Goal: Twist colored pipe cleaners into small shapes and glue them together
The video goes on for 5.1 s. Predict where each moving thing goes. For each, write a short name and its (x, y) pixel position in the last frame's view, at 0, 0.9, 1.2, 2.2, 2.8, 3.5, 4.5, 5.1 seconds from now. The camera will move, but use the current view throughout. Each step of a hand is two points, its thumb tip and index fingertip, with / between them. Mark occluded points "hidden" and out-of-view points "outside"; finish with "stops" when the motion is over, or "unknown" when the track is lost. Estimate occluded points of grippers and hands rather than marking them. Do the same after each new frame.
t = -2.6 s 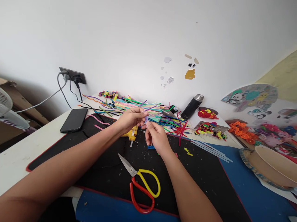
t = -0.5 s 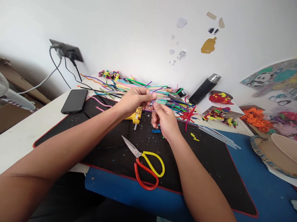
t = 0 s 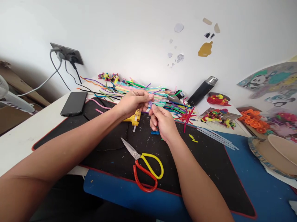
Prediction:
small lavender craft piece: (151, 104) (151, 102) (153, 99) (152, 99) (152, 98) (152, 97) (149, 103) (149, 110)
left hand: (156, 96)/(148, 102) (155, 94)/(154, 101) (156, 104)/(156, 105) (155, 98)/(152, 100) (155, 101)/(154, 101) (154, 97)/(152, 99) (153, 105)/(146, 107) (148, 114)/(144, 117)
right hand: (154, 103)/(151, 115) (152, 103)/(152, 116) (156, 102)/(156, 115) (154, 103)/(152, 115) (156, 102)/(153, 114) (156, 103)/(151, 109) (153, 107)/(149, 112) (151, 109)/(149, 116)

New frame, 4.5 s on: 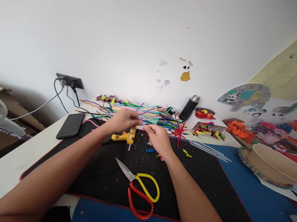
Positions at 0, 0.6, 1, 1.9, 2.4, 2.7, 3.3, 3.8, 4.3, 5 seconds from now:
small lavender craft piece: (142, 123) (142, 128) (145, 127) (144, 128) (144, 127) (143, 127) (143, 129) (146, 129) (147, 126) (146, 126)
left hand: (145, 124)/(139, 127) (141, 133)/(138, 136) (150, 135)/(143, 137) (139, 135)/(139, 139) (140, 137)/(141, 139) (139, 135)/(137, 140) (138, 138)/(137, 142) (148, 133)/(143, 134) (149, 125)/(146, 123) (152, 125)/(146, 124)
right hand: (145, 125)/(142, 131) (144, 128)/(142, 133) (147, 123)/(149, 133) (143, 130)/(144, 135) (143, 129)/(145, 133) (142, 132)/(143, 135) (141, 131)/(142, 133) (148, 124)/(150, 128) (148, 124)/(150, 127) (146, 126)/(143, 129)

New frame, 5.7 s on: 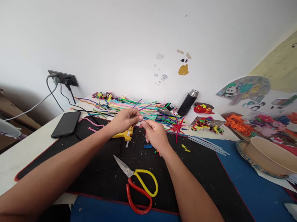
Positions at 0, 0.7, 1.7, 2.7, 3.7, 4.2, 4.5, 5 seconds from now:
right hand: (143, 121)/(140, 128) (142, 121)/(140, 130) (146, 117)/(147, 129) (148, 117)/(142, 125) (146, 118)/(146, 129) stops

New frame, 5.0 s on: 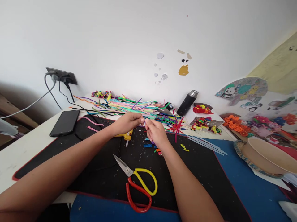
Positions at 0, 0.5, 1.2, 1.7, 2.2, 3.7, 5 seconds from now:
small lavender craft piece: (144, 121) (143, 123) (146, 139) (145, 141) (143, 142) (144, 142) (147, 119)
left hand: (147, 121)/(139, 125) (143, 122)/(145, 124) (144, 139)/(144, 140) (144, 140)/(143, 142) (144, 138)/(142, 139) (142, 143)/(143, 143) (150, 122)/(143, 123)
right hand: (147, 117)/(148, 129) (144, 118)/(145, 130) (162, 109)/(158, 119) (162, 109)/(157, 119) (161, 110)/(157, 119) (158, 111)/(153, 122) (149, 116)/(149, 121)

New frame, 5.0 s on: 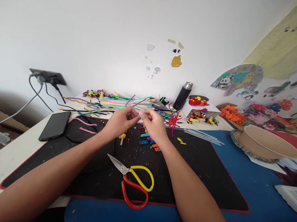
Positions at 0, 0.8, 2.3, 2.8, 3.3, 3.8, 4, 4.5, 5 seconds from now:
small lavender craft piece: (139, 115) (138, 120) (105, 113) (140, 105) (144, 109) (147, 114) (153, 121) (150, 126) (157, 131)
yellow hot glue gun: hidden hidden (112, 105) (145, 98) (150, 104) (151, 105) (156, 108) (153, 105) (161, 108)
left hand: (142, 118)/(136, 119) (141, 123)/(135, 122) (107, 116)/(104, 120) (143, 106)/(139, 111) (147, 113)/(146, 118) (149, 117)/(147, 122) (153, 125)/(150, 127) (151, 129)/(151, 129) (155, 135)/(156, 135)
right hand: (141, 112)/(142, 117) (138, 114)/(140, 119) (140, 111)/(137, 119) (138, 111)/(135, 111) (148, 108)/(145, 115) (152, 107)/(145, 112) (154, 105)/(145, 110) (148, 108)/(143, 114) (154, 108)/(145, 113)

